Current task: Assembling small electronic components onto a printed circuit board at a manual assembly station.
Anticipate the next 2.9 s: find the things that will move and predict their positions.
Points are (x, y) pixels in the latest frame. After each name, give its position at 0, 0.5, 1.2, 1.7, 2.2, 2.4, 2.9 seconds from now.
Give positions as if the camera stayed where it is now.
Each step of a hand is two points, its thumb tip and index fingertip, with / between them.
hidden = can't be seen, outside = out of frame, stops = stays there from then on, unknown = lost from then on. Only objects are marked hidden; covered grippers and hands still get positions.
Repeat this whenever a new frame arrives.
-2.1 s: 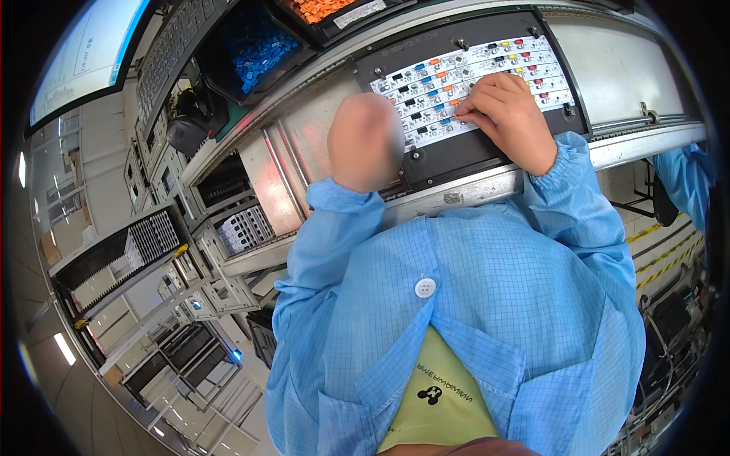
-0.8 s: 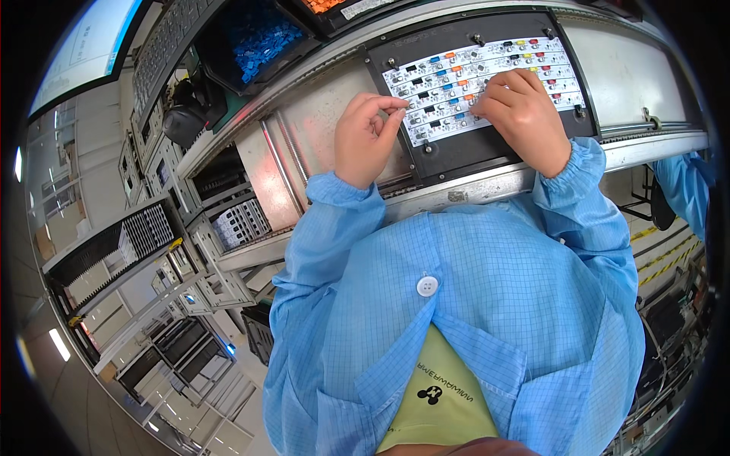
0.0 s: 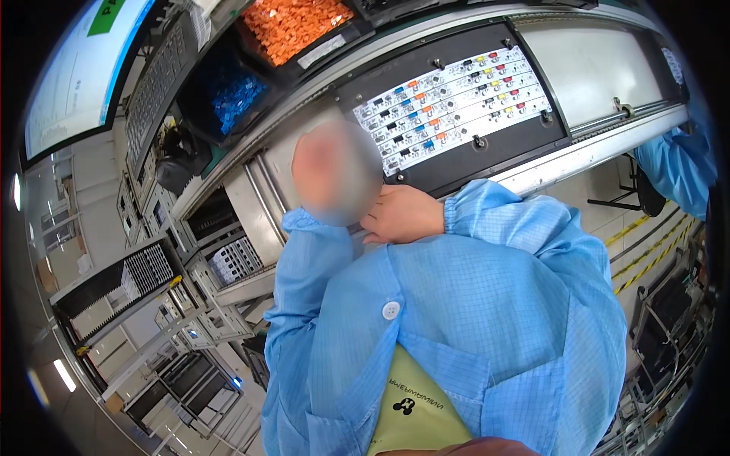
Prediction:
black carrier with populated circuit board: (451, 108) (443, 112) (455, 94) (434, 96) (403, 122) (403, 122) (461, 95)
left hand: (339, 141)/(336, 132) (270, 193)/(268, 187) (221, 215)/(220, 211) (204, 224)/(203, 220) (190, 279)/(185, 276) (205, 295)/(197, 292) (202, 301)/(201, 295)
right hand: (371, 242)/(377, 227) (363, 189)/(362, 181) (420, 118)/(431, 102) (411, 106)/(420, 93) (295, 142)/(290, 133) (454, 114)/(464, 109) (492, 94)/(501, 94)

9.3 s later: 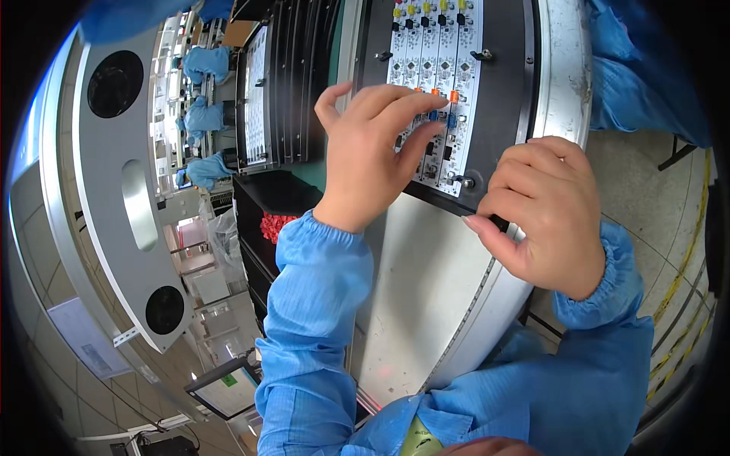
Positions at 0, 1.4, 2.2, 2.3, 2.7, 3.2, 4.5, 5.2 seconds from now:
black carrier with populated circuit board: (439, 89) (438, 84) (425, 72) stops
black slotted carrier tray: hidden hidden hidden hidden hidden outside outside (350, 420)
left hand: (435, 128)/(438, 110) (431, 123)/(427, 102) outside/(303, 445) outside unknown
right hand: (485, 221)/(498, 216) (495, 217)/(509, 206) (389, 252)/(375, 244) (382, 305)/(371, 298) (393, 381)/(391, 380) (389, 396)/(389, 393) (349, 416)/(359, 413) (374, 403)/(372, 388)

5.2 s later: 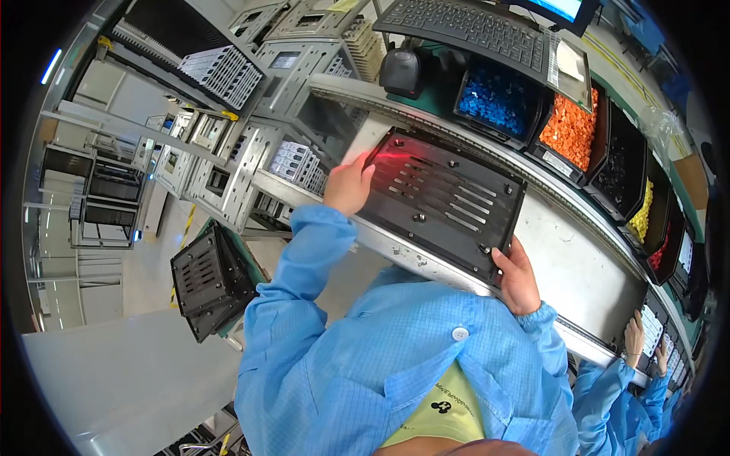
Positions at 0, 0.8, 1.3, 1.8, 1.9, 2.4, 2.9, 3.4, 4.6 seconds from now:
black slotted carrier tray: (439, 205) (438, 194) (467, 211) (475, 215) stops
white circuit board panel: hidden hidden (211, 62) (222, 64) (241, 67) (422, 173) (450, 186) (444, 171) (486, 220)
left hand: (367, 174)/(361, 156) (362, 169)/(363, 145) (210, 77)/(211, 68) (230, 88)/(234, 66) (248, 84)/(256, 62) (419, 223)/(442, 210) (387, 138)/(402, 117) (375, 124)/(395, 103) (427, 174)/(428, 139)
right hand: (496, 251)/(497, 228) (492, 256)/(499, 228) (532, 275)/(536, 254) (563, 249)/(578, 235) (546, 236)/(558, 216) (494, 225)/(491, 200) (509, 218)/(501, 202) (503, 198)/(492, 186) (532, 270)/(554, 252)

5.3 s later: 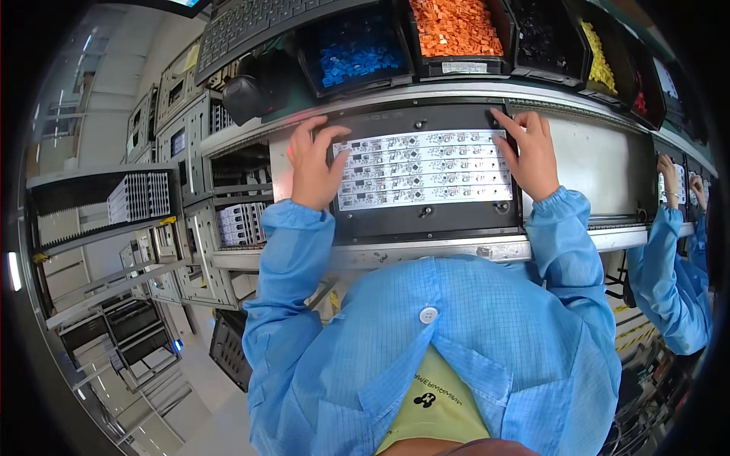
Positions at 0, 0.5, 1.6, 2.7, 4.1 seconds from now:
left hand: (346, 153)/(350, 138) (416, 136)/(424, 134) (369, 178)/(389, 162) (338, 200)/(343, 185) (422, 146)/(425, 122)
right hand: (505, 140)/(499, 116) (501, 142)/(499, 128) (506, 178)/(508, 171) (575, 46)/(575, 44) (454, 102)/(447, 98)

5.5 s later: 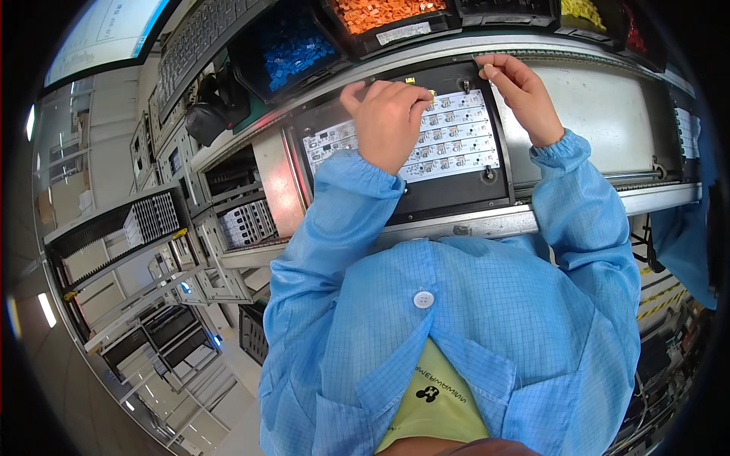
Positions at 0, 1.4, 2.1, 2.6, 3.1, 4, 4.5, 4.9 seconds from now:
small yellow component: (488, 71) (437, 112) (439, 120) (444, 126) hidden hidden hidden (452, 127)
small yellow component: hidden hidden (491, 81) (494, 71) (483, 71) (464, 72) (461, 127) (455, 138)
small yellow component: (430, 91) (430, 91) (430, 91) (430, 91) (430, 91) (430, 91) (441, 97) (436, 131)
left hand: (424, 102)/(426, 100) (420, 104)/(416, 97) (433, 128)/(431, 126) (439, 127)/(442, 125) (434, 130)/(432, 127) (434, 127)/(442, 122) (428, 105)/(432, 99) (433, 120)/(445, 115)
right hand: (486, 69)/(475, 59) (448, 114)/(446, 107) (475, 83)/(466, 66) (488, 66)/(471, 50) (497, 64)/(477, 57) (472, 77)/(464, 63) (469, 132)/(463, 118) (467, 140)/(468, 133)

